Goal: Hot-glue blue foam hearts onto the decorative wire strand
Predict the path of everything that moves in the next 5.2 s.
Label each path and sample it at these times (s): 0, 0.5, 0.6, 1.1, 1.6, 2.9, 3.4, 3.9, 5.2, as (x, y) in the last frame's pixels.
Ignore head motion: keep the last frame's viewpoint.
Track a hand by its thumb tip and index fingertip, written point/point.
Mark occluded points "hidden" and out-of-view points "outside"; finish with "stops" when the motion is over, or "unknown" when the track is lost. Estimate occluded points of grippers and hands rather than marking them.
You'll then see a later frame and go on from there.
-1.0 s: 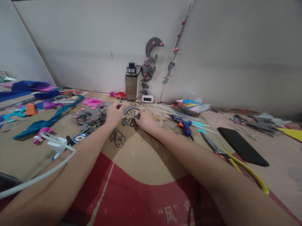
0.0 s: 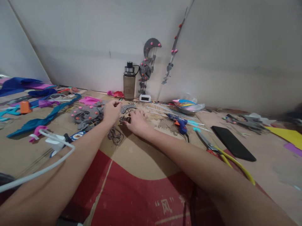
length of grey yarn: (116, 136) (116, 136) (115, 135) (114, 133) (115, 133) (116, 135) (123, 133) (122, 135) (199, 88)
small grey felt cutout: (124, 121) (135, 119) (135, 119) (138, 120) stops
left hand: (121, 104)/(122, 104) (120, 102)/(121, 102) (117, 99)/(119, 98) (110, 94)/(111, 93) (112, 96)/(113, 95) (121, 133)/(114, 131) (122, 133)/(120, 133) (120, 135)/(119, 134) (131, 102)/(125, 109)
right hand: (123, 121)/(130, 116) (134, 119)/(137, 115) (133, 119)/(134, 112) (112, 123)/(114, 121) (121, 124)/(122, 122) (136, 122)/(128, 124) unknown

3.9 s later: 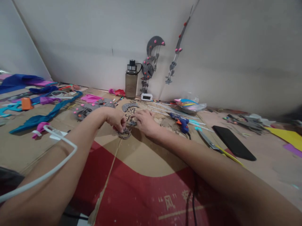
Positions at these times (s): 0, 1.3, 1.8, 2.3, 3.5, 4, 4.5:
length of grey yarn: (125, 133) (203, 86) (293, 81) (168, 162) (157, 131) (162, 123) (170, 129)
left hand: (122, 132)/(121, 131) (134, 100)/(128, 107) (132, 106)/(126, 111) (124, 99)/(124, 104) (137, 85)/(139, 93) (128, 82)/(130, 90) (143, 91)/(143, 94)
right hand: (138, 121)/(130, 119) (213, 83)/(204, 88) unknown

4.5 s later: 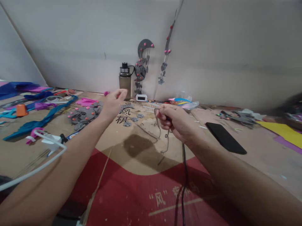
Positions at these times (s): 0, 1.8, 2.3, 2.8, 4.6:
length of grey yarn: (159, 129) (143, 120) (137, 104) (166, 96) (154, 187)
left hand: (132, 93)/(133, 96) (148, 106)/(144, 106) (98, 90)/(100, 93) unknown
right hand: (158, 112)/(159, 115) (148, 113)/(145, 106) (172, 100)/(172, 103) (271, 64)/(276, 63) unknown

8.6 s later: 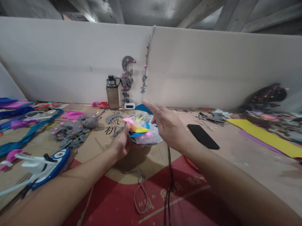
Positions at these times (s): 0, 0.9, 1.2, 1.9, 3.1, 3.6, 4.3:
metal bowl of craft supplies: (144, 132) (141, 130) (142, 132) (142, 132) (138, 128) (140, 130) (141, 131)
blue foam crescents: (143, 109) (143, 113) (145, 116) (144, 118) (163, 103) (154, 125) (154, 127)
yellow foam crescent: (141, 129) (136, 128) (137, 128) (138, 129) (133, 125) (138, 128) (139, 129)
clear bag with pink pieces: (132, 120) (129, 118) (130, 118) (130, 117) (125, 115) (129, 116) (130, 117)
left hand: (130, 122)/(140, 125) (127, 122)/(136, 124) (127, 122)/(136, 123) (128, 122)/(137, 123) (124, 119)/(130, 120) (128, 121)/(134, 123) (129, 122)/(134, 124)
right hand: (157, 117)/(143, 109) (149, 124)/(142, 124) (146, 126)/(141, 125) (148, 126)/(143, 127) (167, 107)/(163, 102) (159, 122)/(149, 117) (157, 124)/(145, 118)

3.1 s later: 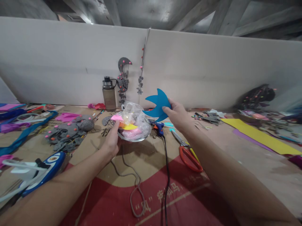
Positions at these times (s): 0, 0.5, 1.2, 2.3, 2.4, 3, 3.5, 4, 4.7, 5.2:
metal bowl of craft supplies: (134, 129) (136, 132) (137, 133) (138, 133) (138, 133) (141, 138) (138, 139) (140, 137) stops
blue foam crescents: (159, 105) (150, 126) (150, 129) (156, 130) (157, 130) (147, 130) (146, 134) (142, 119) (140, 118) (141, 115)
yellow foam crescent: (129, 127) (134, 129) (135, 131) (137, 120) (137, 120) (154, 136) (153, 141) (140, 126) (130, 129) (133, 122)
clear bag with pink pieces: (122, 117) (125, 117) (126, 119) (126, 122) (126, 122) (131, 125) (133, 124) (130, 123) (131, 123) (136, 125)
left hand: (120, 121)/(127, 122) (125, 123)/(130, 125) (125, 124)/(131, 126) (127, 127)/(131, 129) (127, 127)/(131, 130) (132, 128)/(133, 132) (132, 128)/(136, 132) (130, 128)/(133, 131) (129, 126)/(134, 129) (126, 123)/(135, 126)
right hand: (163, 108)/(159, 104) (155, 124)/(145, 119) (154, 126)/(142, 120) (157, 125)/(148, 120) (159, 123)/(148, 119) (154, 124)/(141, 129) (149, 127)/(141, 131) (148, 114)/(140, 115) (146, 120)/(136, 116) (145, 115)/(137, 108)

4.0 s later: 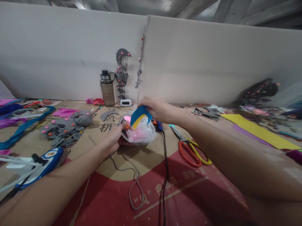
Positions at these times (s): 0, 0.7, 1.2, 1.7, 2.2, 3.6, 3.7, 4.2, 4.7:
blue foam crescents: (141, 114) (139, 113) (139, 110) (145, 108) (148, 105) (145, 110) (145, 109) (135, 123) (136, 125)
yellow foam crescent: (138, 121) (128, 125) (131, 117) (133, 109) (136, 102) (135, 111) (156, 111) hidden hidden
clear bag with pink pieces: (128, 119) (129, 118) (135, 121) (135, 120) (133, 122) (131, 121) (129, 117) (126, 112) (132, 115)
right hand: (147, 109)/(138, 110) (144, 115)/(135, 111) (144, 110)/(136, 103) (149, 108)/(145, 99) (152, 107)/(149, 99) (148, 111)/(145, 107) (149, 110)/(146, 106) (140, 122)/(134, 118) (142, 121)/(137, 119)

